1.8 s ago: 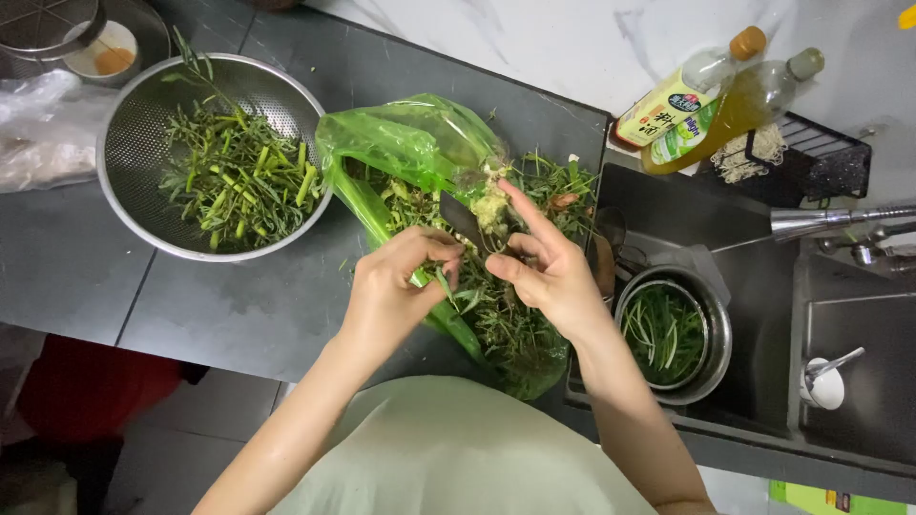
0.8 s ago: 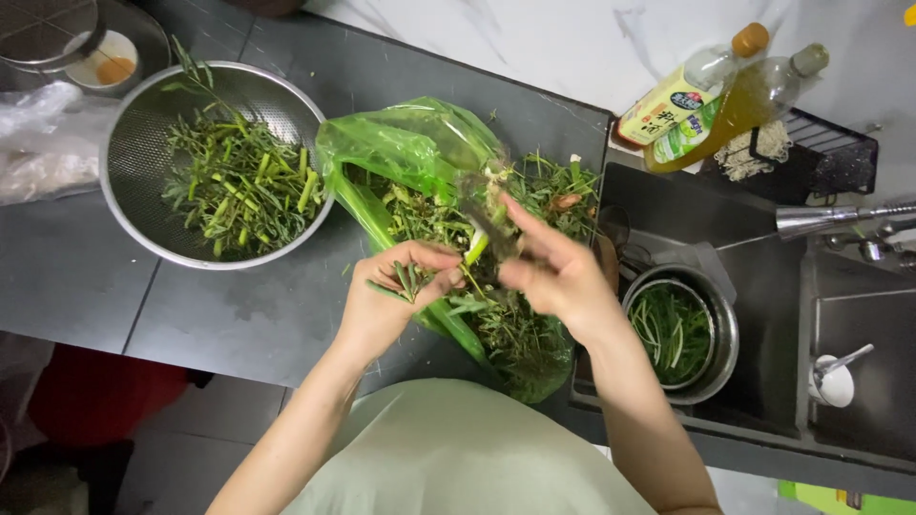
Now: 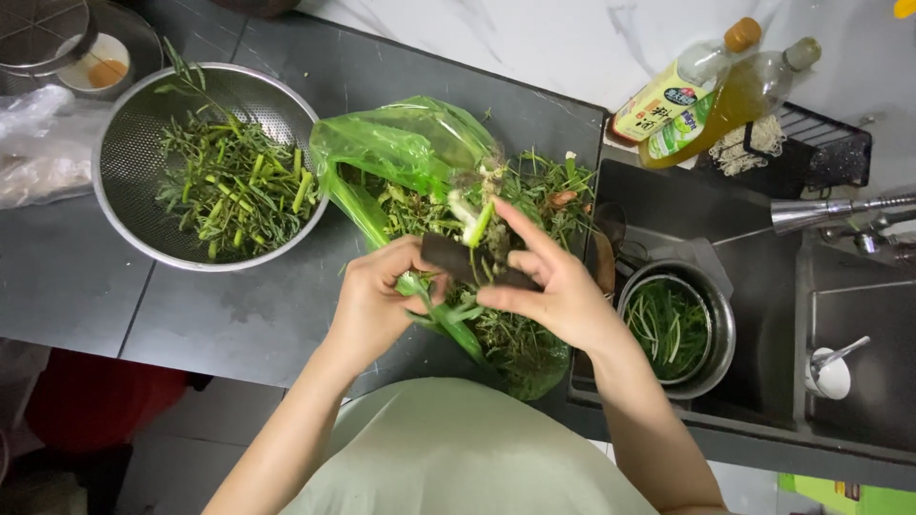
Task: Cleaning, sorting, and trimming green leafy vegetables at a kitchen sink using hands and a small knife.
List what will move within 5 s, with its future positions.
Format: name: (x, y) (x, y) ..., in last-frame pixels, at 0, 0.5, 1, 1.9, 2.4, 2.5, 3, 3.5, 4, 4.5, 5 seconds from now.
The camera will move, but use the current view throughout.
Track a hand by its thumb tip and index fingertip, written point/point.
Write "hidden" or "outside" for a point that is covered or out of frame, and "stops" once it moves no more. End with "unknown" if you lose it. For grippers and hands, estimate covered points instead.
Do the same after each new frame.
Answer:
small dark-bladed knife: (477, 267) (495, 225) (516, 222) (446, 248) (466, 255) (467, 269) (504, 249) (498, 227) (470, 258) (472, 233) (495, 224)
green stem with leafy shoots: (474, 242) (465, 253) (466, 249) (449, 270) (474, 286) (474, 295) (487, 279) (455, 250) (456, 240) (448, 238) (445, 228)
left hand: (449, 285)/(446, 277) (444, 278)/(449, 280) (444, 271)/(447, 275) (437, 258)/(433, 264) (462, 274)/(452, 285) (457, 274)/(452, 284) (448, 270)/(447, 288) (427, 251)/(449, 238) (454, 258)/(417, 205) (450, 259)/(426, 226) (444, 251)/(416, 229)
right hand: (480, 296)/(497, 206) (502, 252)/(504, 206) (521, 235)/(510, 201) (456, 277)/(488, 195) (473, 286)/(488, 195) (477, 305)/(489, 194) (505, 274)/(503, 192) (504, 259)/(510, 191) (474, 279)/(505, 193) (482, 264)/(503, 187) (493, 251)/(500, 201)

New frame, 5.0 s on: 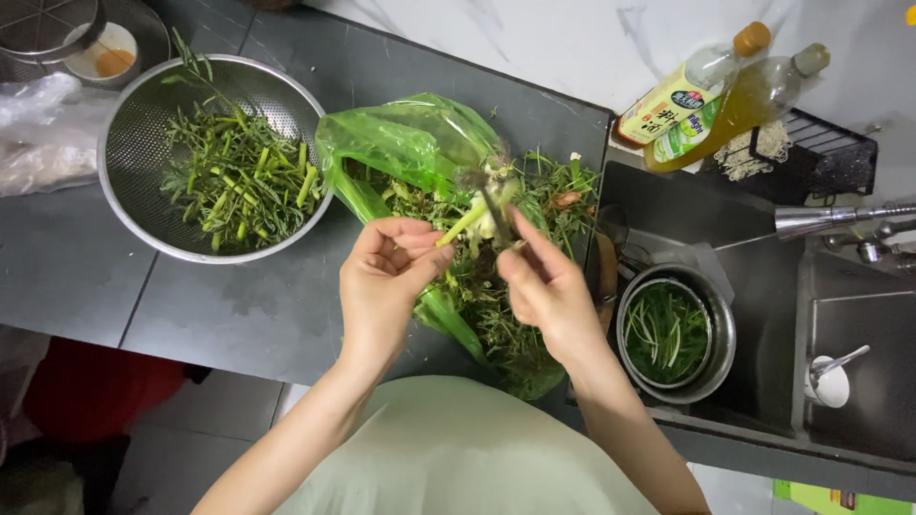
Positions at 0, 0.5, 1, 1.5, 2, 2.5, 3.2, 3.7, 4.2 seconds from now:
small dark-bladed knife: (504, 229) (478, 237) (464, 268) (466, 270) (485, 266) (471, 271) (504, 223) (480, 243) (475, 248)
green stem with leafy shoots: (454, 232) (457, 247) (468, 240) (471, 243) (470, 243) (470, 243) (458, 245) stops
left hand: (452, 255)/(424, 232) (457, 263)/(399, 275) (442, 269)/(392, 287) (447, 267)/(398, 298) (456, 266)/(400, 281) (457, 270)/(396, 271) (445, 258)/(401, 274) (450, 255)/(424, 265) (446, 261)/(453, 244)
right hand: (501, 256)/(508, 206) (482, 266)/(502, 195) (468, 294)/(505, 198) (470, 302)/(508, 201) (486, 291)/(511, 200) (468, 298)/(506, 187) (502, 252)/(506, 196) (475, 274)/(502, 191) (489, 284)/(490, 213)

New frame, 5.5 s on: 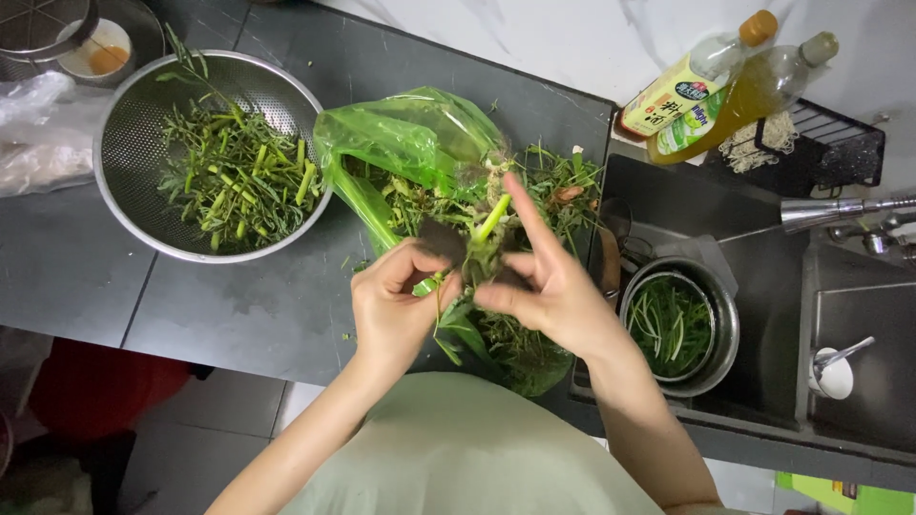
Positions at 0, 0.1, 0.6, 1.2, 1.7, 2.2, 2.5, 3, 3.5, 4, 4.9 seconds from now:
small dark-bladed knife: (472, 257) (493, 220) (481, 258) (482, 259) (477, 263) (480, 248) (533, 226) (482, 251) (485, 244) (553, 210) (481, 253)
green stem with leafy shoots: (478, 243) (472, 256) (484, 245) (483, 242) (480, 240) (483, 243) (465, 243) (480, 241) (479, 246) (462, 228) (475, 231)
left hand: (458, 280)/(448, 274) (473, 273)/(456, 278) (469, 271)/(457, 281) (471, 268)/(455, 274) (456, 268)/(452, 277) (464, 269)/(460, 281) (461, 263)/(447, 260) (468, 268)/(450, 271) (472, 267)/(449, 274) (438, 245)/(441, 243) (441, 248)/(443, 252)
right hand: (479, 300)/(510, 173) (497, 261)/(510, 185) (485, 293)/(512, 182) (493, 299)/(515, 170) (482, 296)/(513, 183) (488, 283)/(512, 181) (527, 244)/(522, 181) (488, 284)/(511, 181) (494, 282)/(517, 177) (571, 223)/(536, 174) (489, 285)/(525, 175)

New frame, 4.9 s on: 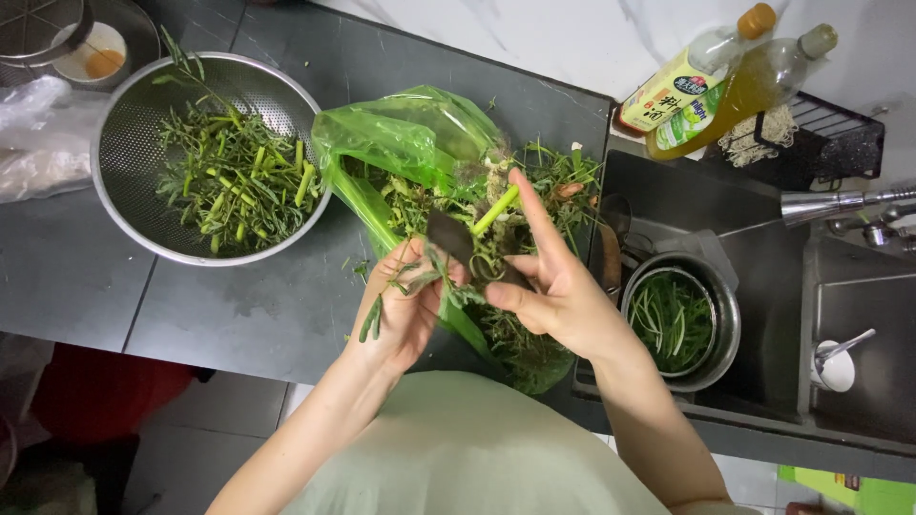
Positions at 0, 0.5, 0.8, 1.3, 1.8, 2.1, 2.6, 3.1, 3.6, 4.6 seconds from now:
small dark-bladed knife: (478, 256) (493, 250) (509, 218) (523, 227) (535, 216) (463, 275) (500, 230) (502, 216) (495, 223) (517, 241)
green stem with leafy shoots: (472, 233) (474, 231) (464, 245) (468, 252) (456, 252) (461, 248) (450, 243) (446, 247) (445, 249) (408, 233)
left hand: (439, 251)/(440, 255) (444, 249)/(434, 252) (441, 256)/(438, 257) (463, 270)/(450, 266) (451, 273)/(435, 271) (435, 268)/(431, 261) (431, 254)/(436, 250) (426, 248)/(433, 250) (431, 251)/(428, 259) (405, 243)/(396, 230)
right hand: (486, 288)/(521, 177) (503, 276)/(521, 184) (516, 254)/(517, 189) (524, 262)/(524, 189) (530, 242)/(538, 174) (472, 311)/(506, 180) (505, 267)/(517, 186) (509, 257)/(510, 194) (505, 268)/(510, 201) (534, 224)/(495, 285)

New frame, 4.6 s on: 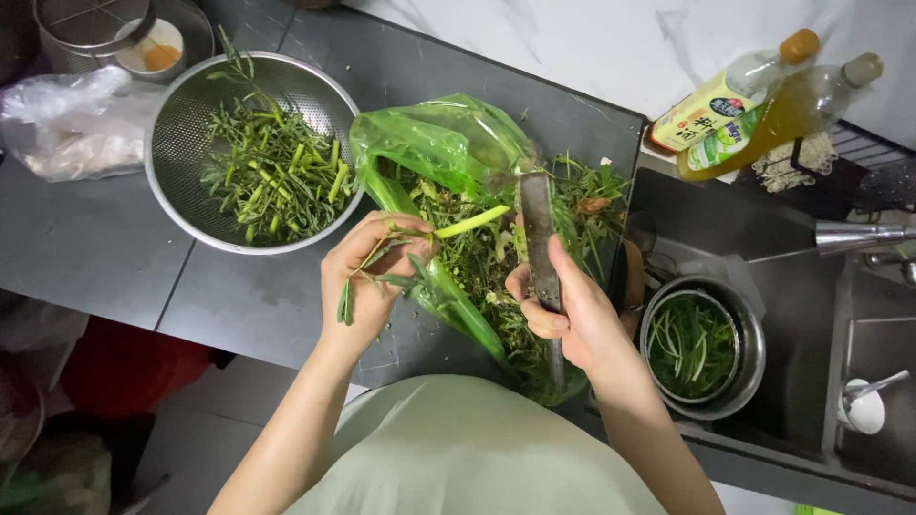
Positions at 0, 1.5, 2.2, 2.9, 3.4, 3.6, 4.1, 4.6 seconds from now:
small dark-bladed knife: (541, 250) (522, 242) (530, 263) (531, 241) (533, 231) (531, 258) (571, 227) (552, 214)
green stem with leafy shoots: (437, 235) (483, 250) (490, 250) (499, 245) (493, 249) (481, 258) (478, 255) (460, 253)
left hand: (432, 244)/(425, 230) (481, 267)/(479, 252) (487, 261)/(485, 248) (487, 252)/(492, 242) (493, 265)/(491, 258) (480, 268)/(485, 273) (485, 268)/(485, 261) (461, 268)/(463, 250)
right hand: (559, 235)/(516, 292) (540, 255)/(510, 246) (527, 266)/(493, 255) (538, 242)/(511, 268) (546, 250)/(515, 224) (519, 269)/(493, 235) (581, 233)/(542, 200) (555, 247)/(561, 204)

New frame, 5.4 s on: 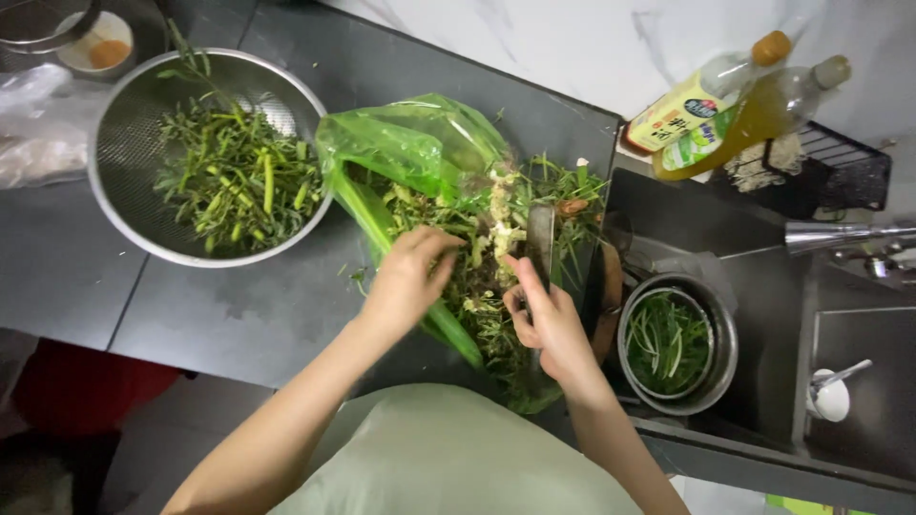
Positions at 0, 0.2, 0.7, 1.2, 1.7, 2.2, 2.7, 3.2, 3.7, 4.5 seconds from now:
small dark-bladed knife: (538, 257) (557, 255) (494, 260) (505, 274) (592, 241) (590, 242) (585, 248) (565, 247) (558, 253) (594, 259)
green plastic bag of vegetable scraps: (439, 222) (439, 222) (453, 222) (453, 229) (462, 227) (459, 228) (459, 229) (451, 225) stops
left hand: (450, 260)/(460, 247) (441, 231)/(445, 226) (426, 156)/(456, 123) (463, 191)/(468, 187) (482, 230)/(485, 214) (539, 243)/(528, 250) (534, 241)/(526, 241) (513, 248)/(514, 245) (519, 246)/(522, 243) (527, 230)/(530, 206)
right hand: (526, 246)/(497, 299) (528, 263)/(518, 258) (480, 283)/(482, 288) (490, 284)/(482, 280) (559, 256)/(560, 244) (545, 267)/(562, 254) (541, 263)/(558, 255) (531, 256)/(547, 245) (530, 261)/(542, 245) (523, 271)/(539, 249)

